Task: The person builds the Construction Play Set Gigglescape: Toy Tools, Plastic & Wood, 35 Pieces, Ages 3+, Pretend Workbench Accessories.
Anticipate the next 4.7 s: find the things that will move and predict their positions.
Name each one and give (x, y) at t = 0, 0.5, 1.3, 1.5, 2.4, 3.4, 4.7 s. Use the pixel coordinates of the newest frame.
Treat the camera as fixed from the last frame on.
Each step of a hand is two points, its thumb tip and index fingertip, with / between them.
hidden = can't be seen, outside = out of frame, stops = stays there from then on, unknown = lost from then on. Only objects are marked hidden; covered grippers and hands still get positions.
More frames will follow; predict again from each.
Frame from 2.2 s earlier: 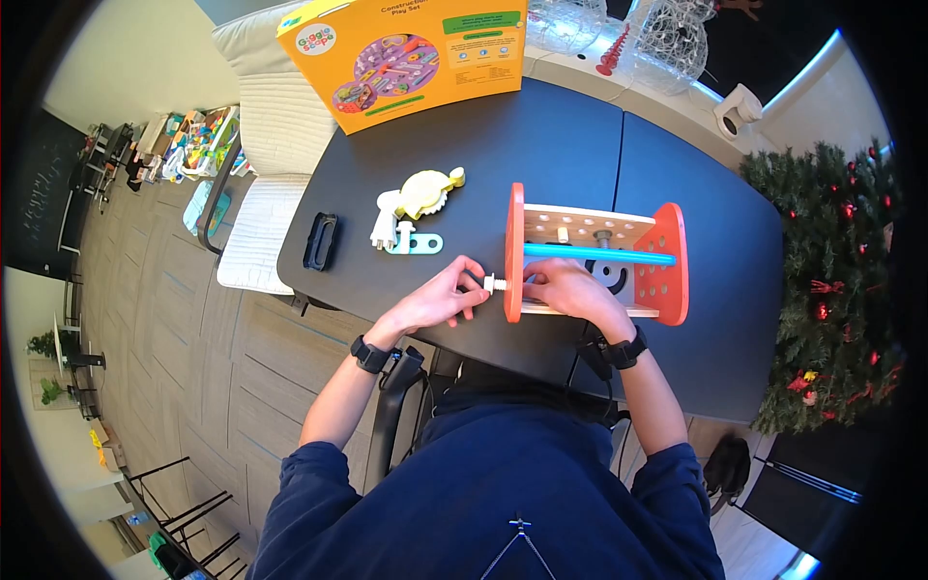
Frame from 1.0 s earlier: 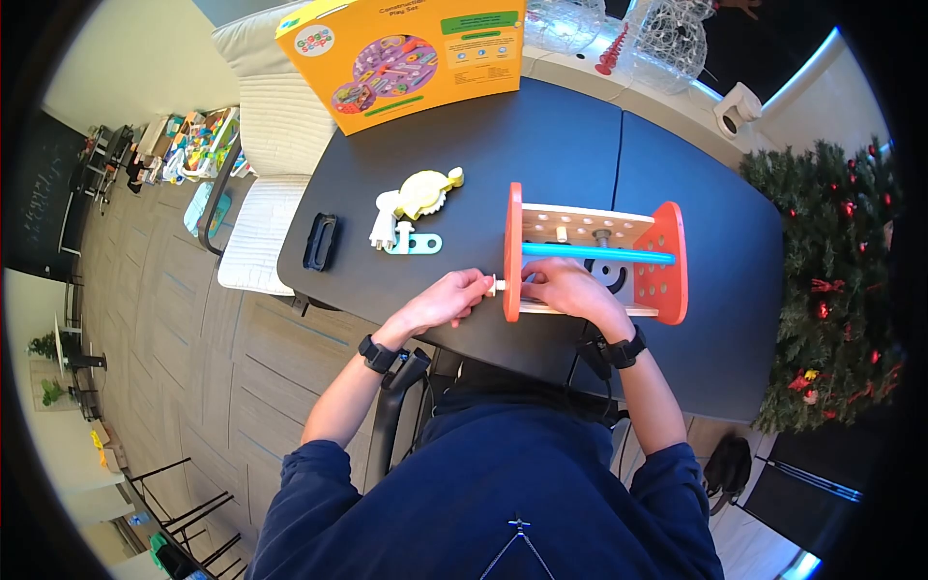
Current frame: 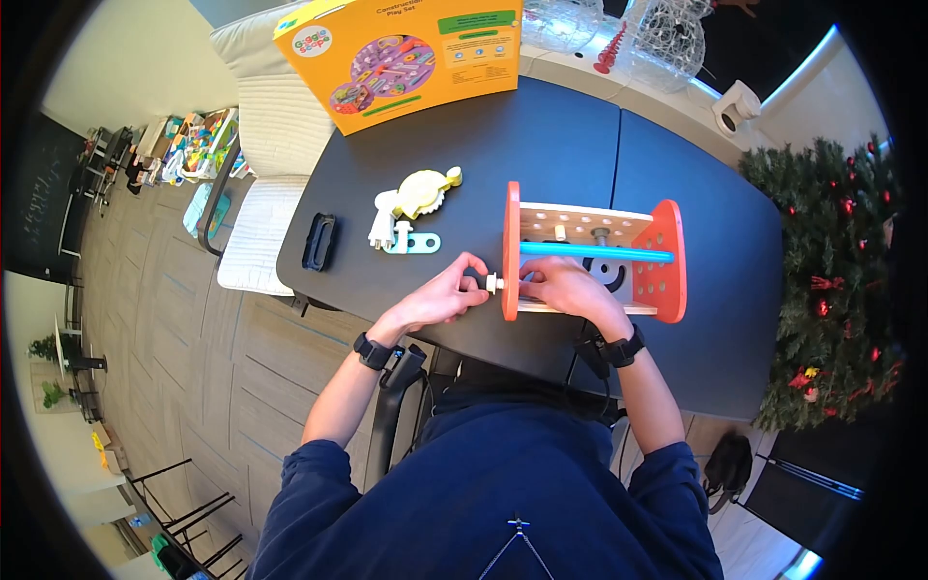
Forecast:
left hand: (488, 278)/(485, 286) (489, 274)/(484, 285) (490, 278)/(487, 279) (490, 271)/(485, 279) (495, 279)/(489, 289) (495, 283)/(491, 294) (489, 280)/(488, 266)
right hand: (519, 287)/(522, 277) (518, 288)/(522, 278) (519, 288)/(523, 278) (518, 289)/(522, 279) (519, 288)/(521, 279) (519, 287)/(521, 278) (594, 307)/(588, 299)

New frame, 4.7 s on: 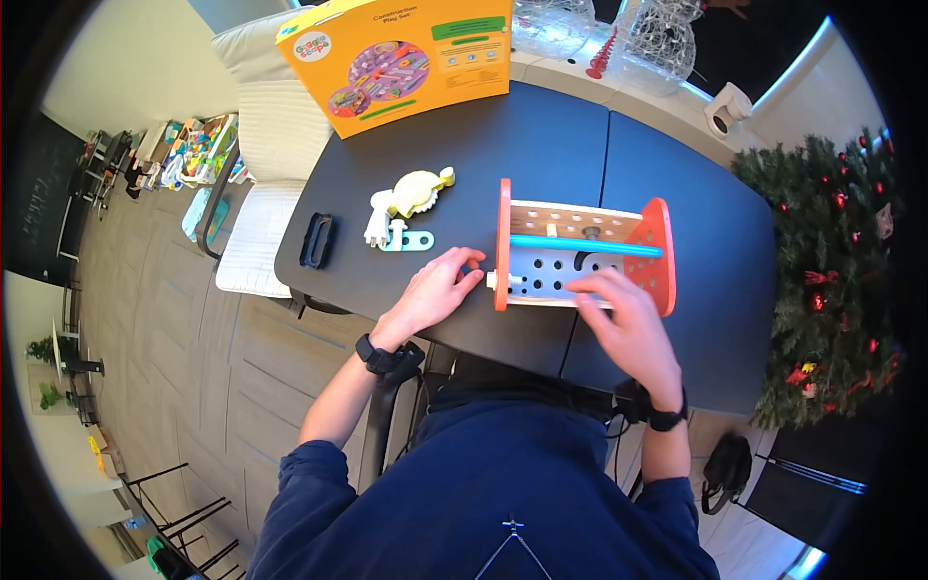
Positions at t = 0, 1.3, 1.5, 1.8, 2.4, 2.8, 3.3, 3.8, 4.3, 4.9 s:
wooden toy toolbox workbench with orange ends: (583, 252) (582, 253) (583, 253) (583, 253) (585, 254) (593, 228) (591, 223) (584, 230) (584, 230) (600, 238)
white toy bolt: (493, 280) (490, 280) (490, 280) (492, 280) (506, 181) stops
white toy bolt: (396, 233) (396, 233) (396, 233) (396, 233) (396, 233) (396, 233) (396, 233) hidden hidden (658, 237)
left hand: (481, 274)/(480, 261) (490, 282)/(488, 281) (490, 283)/(487, 281) (488, 276)/(489, 268) (491, 240)/(502, 237) (475, 182)/(499, 180) (506, 234)/(503, 204) (413, 222)/(403, 213) (420, 217)/(405, 212) (654, 249)/(644, 227)
right hand: (582, 294)/(576, 287) (506, 287)/(506, 282) (509, 285)/(509, 281) (557, 297)/(554, 284) (682, 251)/(648, 258) (718, 238)/(675, 225) (675, 263)/(663, 254) (663, 274)/(660, 260) (679, 275)/(673, 261) (699, 248)/(691, 237)

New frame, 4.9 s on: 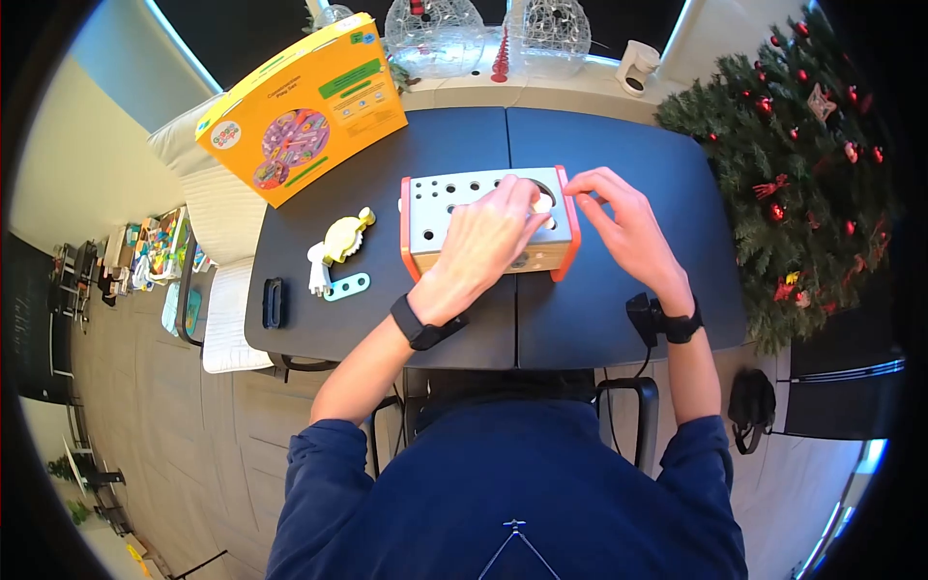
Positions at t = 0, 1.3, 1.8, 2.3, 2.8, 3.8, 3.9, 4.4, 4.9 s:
left hand: (543, 217)/(526, 201) (547, 230)/(547, 180) (554, 231)/(555, 162) (550, 228)/(541, 212) (553, 227)/(541, 211) (551, 227)/(542, 211) (550, 231)/(538, 215) (552, 233)/(539, 206) (550, 236)/(546, 188)
right hand: (582, 199)/(573, 192) (550, 212)/(571, 205) (558, 222)/(553, 206) (551, 214)/(555, 197) (557, 214)/(568, 205) (559, 217)/(564, 205) (549, 217)/(552, 204) (547, 220)/(550, 210) (545, 223)/(551, 216)

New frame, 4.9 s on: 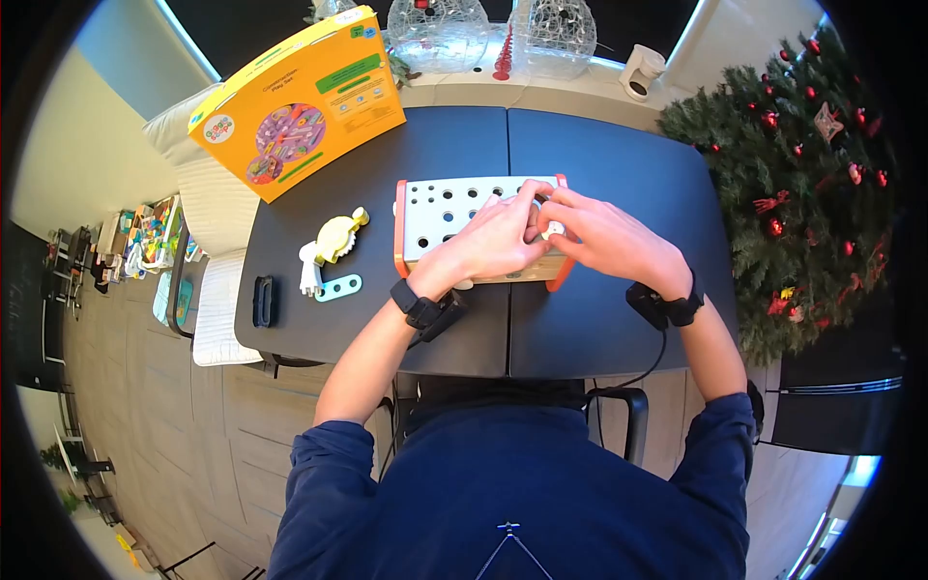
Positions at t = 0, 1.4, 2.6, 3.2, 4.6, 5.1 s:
yellow toy circular saw with white mount: (334, 239) (334, 239) (334, 239) (334, 239) (330, 145) (393, 169)
left hand: (548, 248)/(547, 198) (547, 246)/(553, 191) (524, 239)/(557, 187) (522, 240)/(561, 202) (367, 170)/(359, 151) (410, 177)/(411, 141)
right hand: (545, 238)/(551, 229) (543, 238)/(550, 224) (546, 232)/(549, 217) (542, 226)/(566, 230) (539, 229)/(563, 229) (536, 221)/(563, 221)

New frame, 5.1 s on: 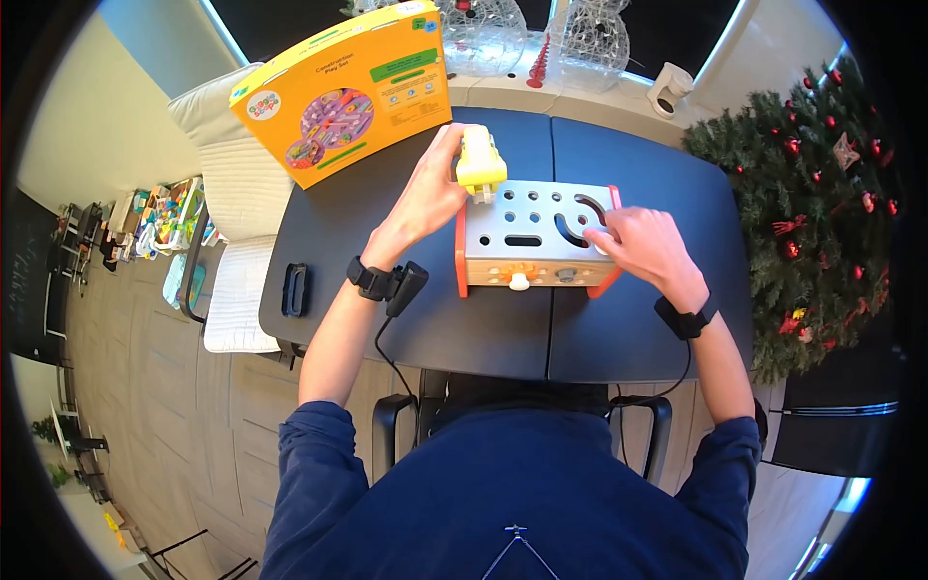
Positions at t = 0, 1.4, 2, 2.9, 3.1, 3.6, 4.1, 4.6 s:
yellow toy circular saw with white mount: (480, 162) (487, 191) (484, 196) (486, 197) (485, 197) (485, 197) (484, 223) (486, 202)
teal strip with holes: (383, 280) (383, 280) (383, 280) (451, 243) (481, 245) stops
left hand: (478, 173)/(483, 138) (488, 203)/(476, 141) (430, 214)/(436, 179) (440, 259)/(440, 229) (458, 258)/(465, 227) (464, 252)/(472, 222) (443, 247)/(445, 196) (387, 249)/(383, 215)
right hand: (594, 228)/(617, 230) (526, 178)/(495, 158) (534, 194)/(494, 161) (527, 167)/(496, 156) (524, 164)/(495, 155) (497, 159)/(495, 160) (482, 205)/(496, 163) (493, 167)/(495, 162)

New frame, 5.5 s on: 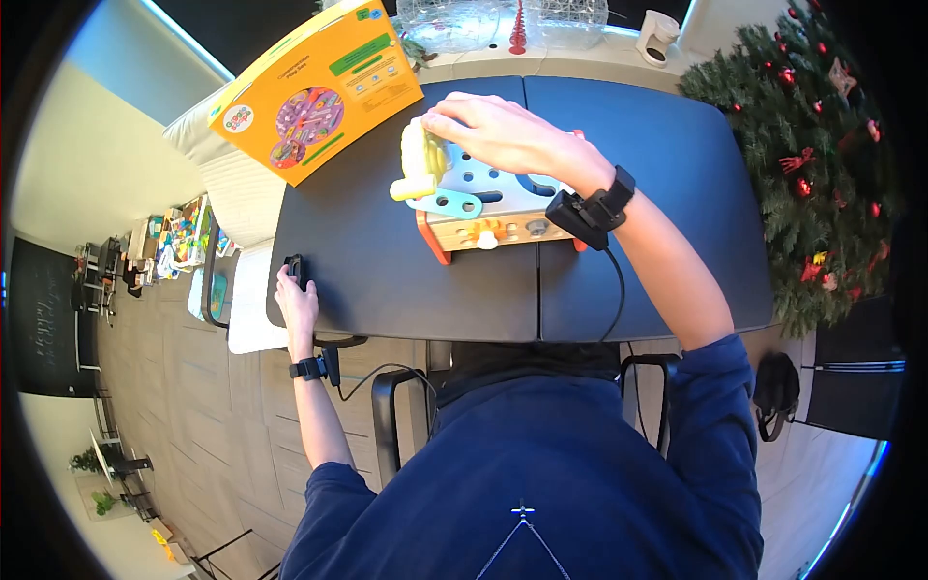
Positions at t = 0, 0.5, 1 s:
right hand: (430, 120)/(437, 126) (473, 153)/(422, 124) (493, 153)/(437, 114)

